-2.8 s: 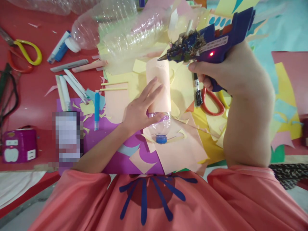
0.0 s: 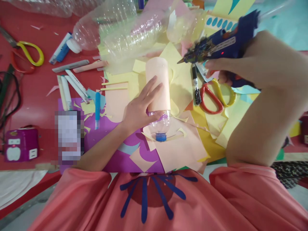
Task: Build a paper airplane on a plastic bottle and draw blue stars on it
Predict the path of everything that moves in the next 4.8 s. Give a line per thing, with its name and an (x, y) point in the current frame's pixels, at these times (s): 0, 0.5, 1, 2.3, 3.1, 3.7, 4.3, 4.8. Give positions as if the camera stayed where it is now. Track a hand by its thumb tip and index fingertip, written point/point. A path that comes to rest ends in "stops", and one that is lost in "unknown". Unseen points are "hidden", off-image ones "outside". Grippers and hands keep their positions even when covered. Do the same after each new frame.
blue hot glue gun: (226, 46) (276, 100) (266, 111) stops
yellow paper tail piece: hidden hidden hidden (167, 48) (164, 61) (164, 62) (165, 58) (164, 57)
right hand: (207, 71)/(220, 74) (274, 93)/(272, 110) (268, 99)/(276, 111) (177, 37)/(165, 40) (173, 48)/(165, 52) (175, 50)/(166, 51) (167, 70)/(162, 43) (168, 66)/(160, 49)

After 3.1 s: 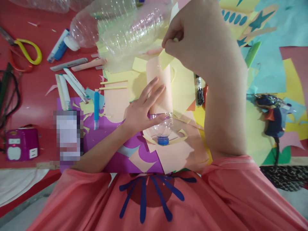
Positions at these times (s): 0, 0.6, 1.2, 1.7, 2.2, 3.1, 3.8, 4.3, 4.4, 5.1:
right hand: (174, 45)/(166, 49) (176, 47)/(167, 48) (168, 69)/(163, 39) (169, 64)/(161, 46) (174, 62)/(160, 49) (172, 63)/(162, 51) (174, 66)/(176, 62) (171, 67)/(174, 62) (171, 66)/(173, 60) (188, 48)/(174, 42)

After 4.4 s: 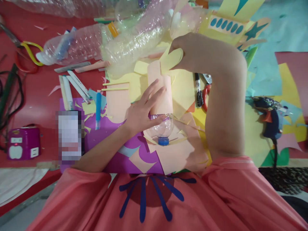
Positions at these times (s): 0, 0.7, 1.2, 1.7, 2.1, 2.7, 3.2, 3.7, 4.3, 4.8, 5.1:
plastic bottle wrapped in peach paper: (161, 103) (161, 103) (161, 103) (161, 103) (161, 103) (161, 103) (161, 103) (161, 103) (163, 111) (160, 113) (160, 113)
yellow paper tail piece: (170, 60) (171, 61) (170, 60) (168, 60) (166, 60) (160, 66) (159, 66) (161, 65) (161, 70) (156, 74) (156, 75)
left hand: (166, 121)/(166, 87) (166, 121)/(165, 88) (166, 121)/(165, 88) (167, 121)/(165, 88) (166, 121)/(165, 88) (168, 121)/(166, 88) (168, 121)/(165, 88) (167, 121)/(165, 88) (165, 119)/(164, 92) (158, 113)/(154, 81) (158, 110)/(155, 79)
right hand: (171, 69)/(173, 63) (187, 52)/(174, 47) (183, 60)/(166, 47) (177, 63)/(165, 55) (173, 66)/(164, 56) (166, 64)/(160, 69) (163, 63)/(159, 71) (178, 68)/(170, 49) (167, 93)/(168, 72) (163, 98)/(161, 75) (164, 97)/(156, 81)

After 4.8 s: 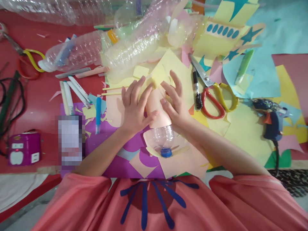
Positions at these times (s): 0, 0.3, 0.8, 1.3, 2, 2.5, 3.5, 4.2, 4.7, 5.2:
right hand: (162, 102)/(160, 80) (163, 102)/(155, 86) (163, 103)/(155, 88) (163, 103)/(155, 86) (163, 104)/(156, 84) (161, 104)/(155, 84) (161, 105)/(157, 85) (162, 105)/(156, 84) (161, 104)/(157, 84) (159, 104)/(153, 89)

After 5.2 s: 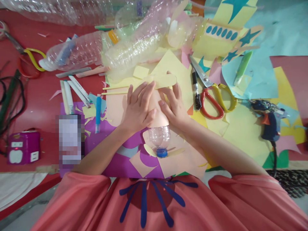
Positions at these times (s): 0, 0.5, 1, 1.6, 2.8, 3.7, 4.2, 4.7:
plastic bottle wrapped in peach paper: (158, 118) (158, 118) (158, 118) (158, 118) (158, 118) (162, 99) stops
yellow paper tail piece: (159, 80) (155, 81) (154, 81) (156, 80) (154, 81) (163, 57) stops
peach paper wing with yellow strip: (115, 110) (115, 110) (115, 110) (115, 110) (115, 110) (122, 114) (132, 98) (156, 105)
left hand: (156, 112)/(154, 84) (158, 115)/(152, 89) (158, 115)/(153, 88) (156, 114)/(153, 86) (157, 119)/(160, 103) (122, 95)/(124, 92) (125, 89)/(122, 89) unknown
right hand: (159, 103)/(153, 89) (162, 103)/(156, 85) (160, 104)/(155, 86) (157, 104)/(154, 82) (161, 103)/(164, 79) (171, 93)/(175, 77) (178, 92)/(173, 95) (152, 120)/(152, 111)

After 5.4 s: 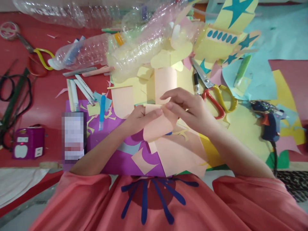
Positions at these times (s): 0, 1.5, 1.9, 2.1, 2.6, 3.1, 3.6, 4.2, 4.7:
blue hot glue gun: (269, 119) (268, 83) (212, 80) (207, 83) (200, 88) (198, 88) (197, 87) (198, 87) (200, 87)
peach paper wing with yellow strip: (158, 122) (154, 124) stops
left hand: (167, 111)/(153, 121) (163, 112)/(157, 114) (159, 110)/(153, 116) (159, 110)/(152, 117) (163, 112)/(147, 119) (163, 113)/(149, 119) (162, 113)/(152, 119) (162, 113)/(153, 118) (161, 111)/(150, 118)
right hand: (165, 106)/(160, 103) (245, 100)/(249, 101) (196, 100)/(204, 99) (195, 101)/(201, 100) (185, 104)/(195, 102) (182, 103)/(189, 98) (183, 104)/(190, 95) (185, 103)/(190, 98) (185, 104)/(192, 99)

